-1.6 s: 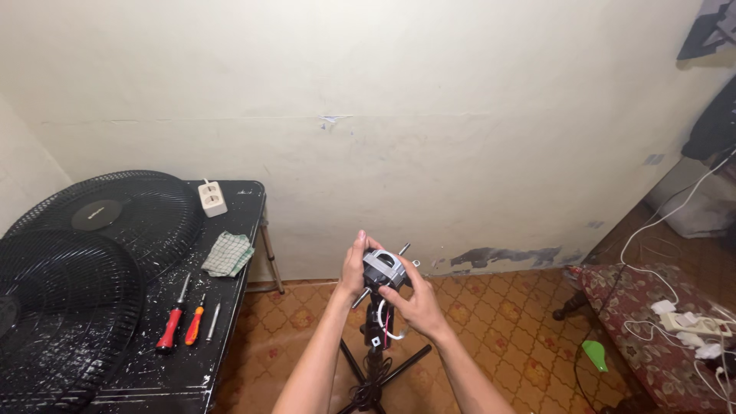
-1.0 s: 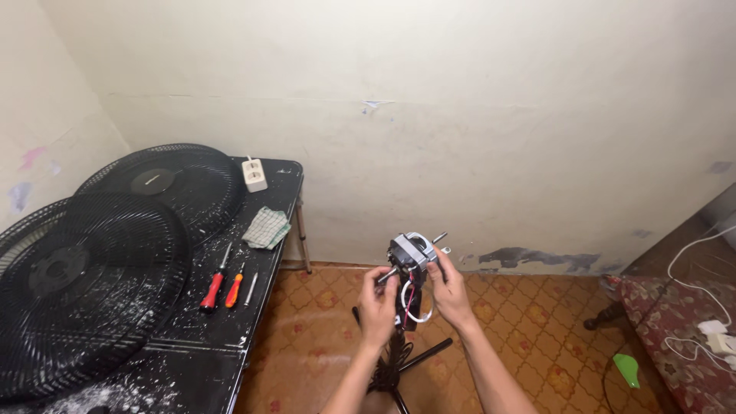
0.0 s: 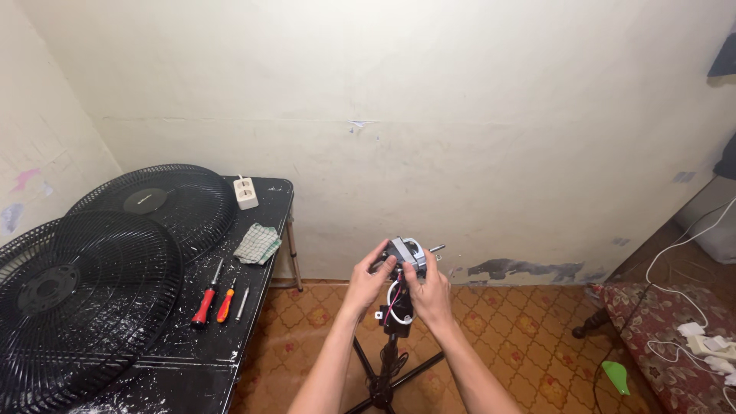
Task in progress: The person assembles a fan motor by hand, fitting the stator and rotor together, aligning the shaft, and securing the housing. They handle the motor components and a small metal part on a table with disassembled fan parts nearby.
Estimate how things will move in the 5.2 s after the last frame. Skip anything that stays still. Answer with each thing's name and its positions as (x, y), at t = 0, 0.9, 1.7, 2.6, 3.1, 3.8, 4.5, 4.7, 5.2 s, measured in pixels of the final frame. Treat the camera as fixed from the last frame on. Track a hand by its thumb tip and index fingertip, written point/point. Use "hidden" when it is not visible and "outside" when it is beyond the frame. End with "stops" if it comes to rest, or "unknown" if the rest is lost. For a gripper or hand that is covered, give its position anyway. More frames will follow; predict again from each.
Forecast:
fan motor on black stand: (404, 255) (418, 259) (413, 263) (419, 263) (415, 261) (423, 260) (414, 254) (420, 256) (417, 250)
left hand: (395, 258)/(389, 240) (409, 257)/(403, 235) (425, 280)/(405, 236) (439, 281)/(407, 235) (425, 277)/(401, 233) (431, 283)/(408, 230) (344, 276)/(345, 261) (304, 301)/(305, 287) (147, 412)/(149, 396)
right hand: (405, 262)/(422, 245) (410, 264)/(428, 237) (430, 262)/(422, 239) (452, 260)/(438, 249) (432, 266)/(433, 251) (432, 256)/(431, 244) (418, 252)/(421, 240) (423, 254)/(426, 243) (417, 259)/(426, 253)

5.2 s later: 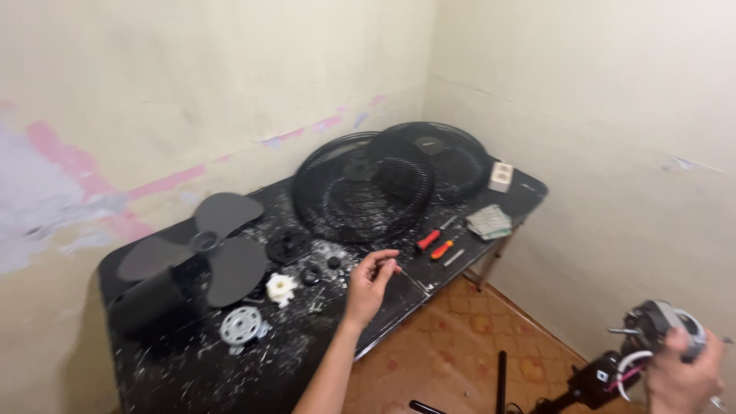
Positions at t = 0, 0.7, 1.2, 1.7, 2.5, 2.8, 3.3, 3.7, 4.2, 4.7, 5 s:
round silver motor end cover: (241, 325) (241, 325) (241, 325) (241, 325) (244, 319) (243, 322) (245, 306) (319, 277) (472, 280) (570, 298) (580, 304)
left hand: (392, 262)/(397, 255) (379, 266)/(383, 262) (391, 263)/(394, 259) (357, 262)/(358, 262) (268, 340)/(236, 294) (265, 340)/(236, 295) (274, 324)/(236, 289) (342, 303)/(313, 258) (475, 312)/(474, 256) (557, 333)/(549, 270) (584, 335)/(564, 280)
right hand: (667, 331)/(680, 335) (674, 331)/(711, 343) (693, 341)/(730, 346) (469, 290)/(476, 291) (318, 307)/(318, 290) (321, 306)/(323, 289) (335, 297)/(334, 285) (359, 289)/(354, 273) (486, 294)/(481, 284) (564, 336)/(569, 322) (571, 348)/(582, 330)

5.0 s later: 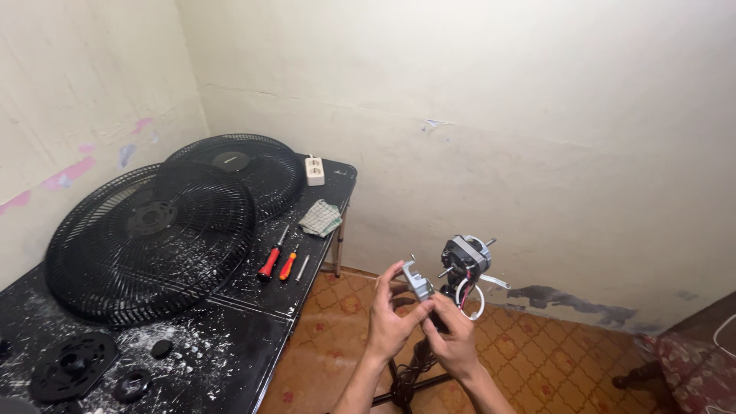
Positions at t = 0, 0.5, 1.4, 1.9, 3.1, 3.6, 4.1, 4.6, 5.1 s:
fan motor on black stand: (466, 256) (466, 256) (466, 256) (466, 256) (466, 256) (476, 267) stops
round silver motor end cover: (417, 282) (409, 274) (429, 276) (455, 290) (479, 294) (484, 300) (499, 301) (491, 304) (487, 304)
left hand: (431, 302)/(400, 260) (417, 292)/(396, 261) (440, 301)/(411, 261) (477, 312)/(442, 269) (456, 300)/(449, 281) (470, 285)/(465, 247) (478, 286)/(466, 256) (474, 287)/(471, 250) (468, 287)/(465, 250)
right hand: (427, 314)/(428, 296) (477, 331)/(479, 324) (453, 325)/(485, 312) (470, 314)/(499, 285) (464, 318)/(498, 284) (472, 320)/(505, 289) (482, 321)/(514, 294) (477, 325)/(505, 295) (478, 324)/(496, 295)

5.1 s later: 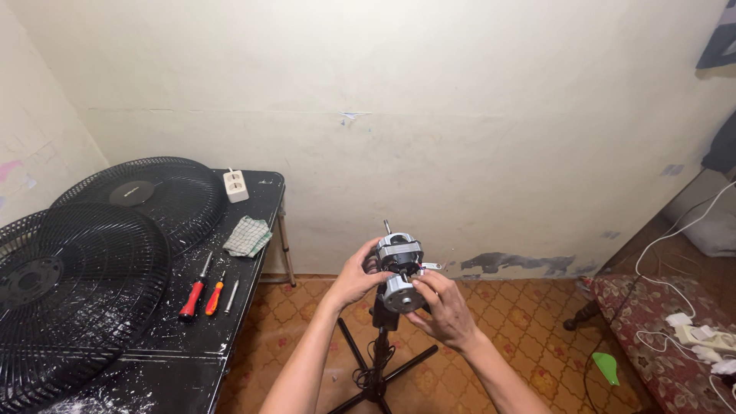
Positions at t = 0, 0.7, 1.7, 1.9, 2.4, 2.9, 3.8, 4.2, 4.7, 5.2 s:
round silver motor end cover: (403, 294) (404, 298) (394, 282) (391, 279) (400, 274) (401, 271) (425, 256) (426, 258) (426, 257) (415, 267)
left hand: (393, 277)/(386, 239) (386, 279)/(380, 240) (366, 269)/(375, 243) (393, 296)/(374, 236) (400, 290)/(379, 238) (403, 287)/(377, 238) (415, 277)/(391, 226) (417, 267)/(395, 229) (415, 268)/(395, 228) (399, 270)/(396, 230)
right hand: (408, 312)/(414, 281) (410, 315)/(417, 286) (402, 300)/(406, 272) (403, 297)/(404, 269) (409, 291)/(423, 237) (418, 277)/(434, 241) (425, 279)/(429, 234) (424, 283)/(429, 238) (423, 284)/(427, 238) (403, 294)/(423, 245)

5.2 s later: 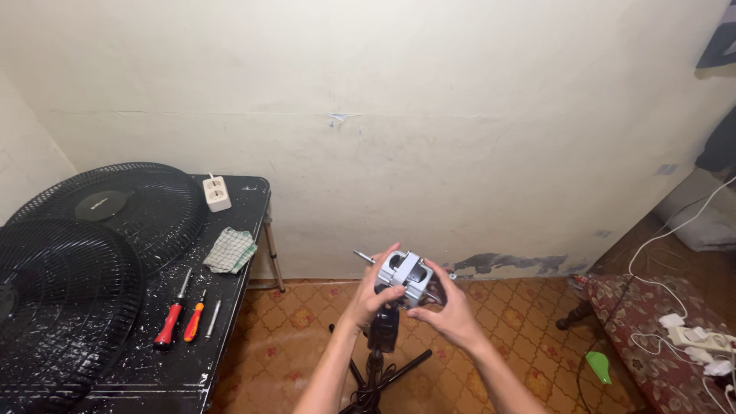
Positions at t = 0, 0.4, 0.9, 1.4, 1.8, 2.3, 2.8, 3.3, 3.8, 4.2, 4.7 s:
fan motor on black stand: (401, 271) (399, 272) (402, 272) (405, 274) (403, 273) (402, 274) (403, 272) (401, 270) (394, 270) (390, 277) (381, 277)
round silver motor end cover: (419, 285) (412, 286) (417, 282) (418, 284) (416, 283) (415, 281) (417, 278) (403, 289) (388, 286) (379, 290) (370, 288)
left hand: (402, 292)/(396, 245) (366, 274)/(392, 247) (412, 305)/(386, 252) (390, 271)/(391, 249) (397, 270)/(401, 248) (381, 265)/(392, 245) (417, 317)/(379, 263) (399, 305)/(381, 253) (373, 266)/(385, 249) (363, 259)/(387, 256) (355, 257)/(383, 256)
right hand: (406, 316)/(425, 260) (391, 311)/(428, 252) (405, 304)/(428, 253) (404, 309)/(426, 254) (403, 310)/(421, 254) (403, 310)/(414, 251) (408, 309)/(418, 248) (423, 295)/(432, 258) (392, 307)/(408, 259) (383, 354)/(416, 310) (422, 340)/(421, 325)

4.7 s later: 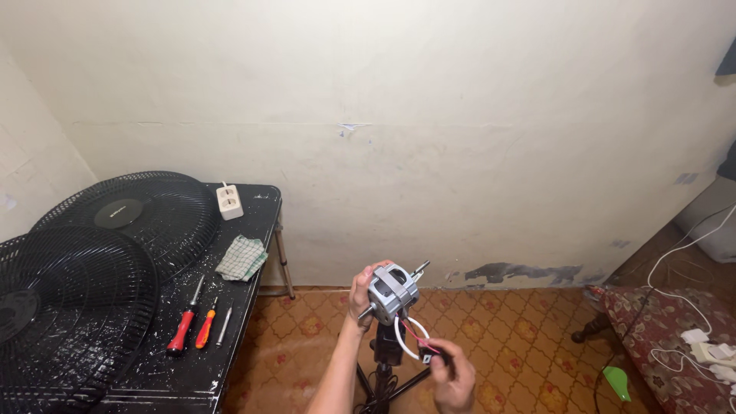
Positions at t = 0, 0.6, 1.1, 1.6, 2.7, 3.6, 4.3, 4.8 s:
fan motor on black stand: (392, 289) (392, 288) (394, 288) (392, 291) (398, 285) (402, 281) (411, 282) (422, 279)
round silver motor end cover: (381, 300) (381, 300) (382, 298) (381, 301) (390, 299) (401, 296) (410, 297) (424, 295)
left hand: (366, 268)/(394, 267) (367, 266)/(396, 268) (367, 266)/(394, 265) (367, 267)/(395, 267) (368, 270)/(391, 263) (381, 288)/(387, 265) (420, 335)/(407, 305) (433, 322)/(413, 305)
right hand: (433, 354)/(432, 339) (426, 333)/(422, 326) (434, 344)/(438, 330) (411, 374)/(421, 341) (422, 352)/(435, 343) (409, 322)/(415, 261) (416, 314)/(417, 265) (432, 309)/(428, 257)

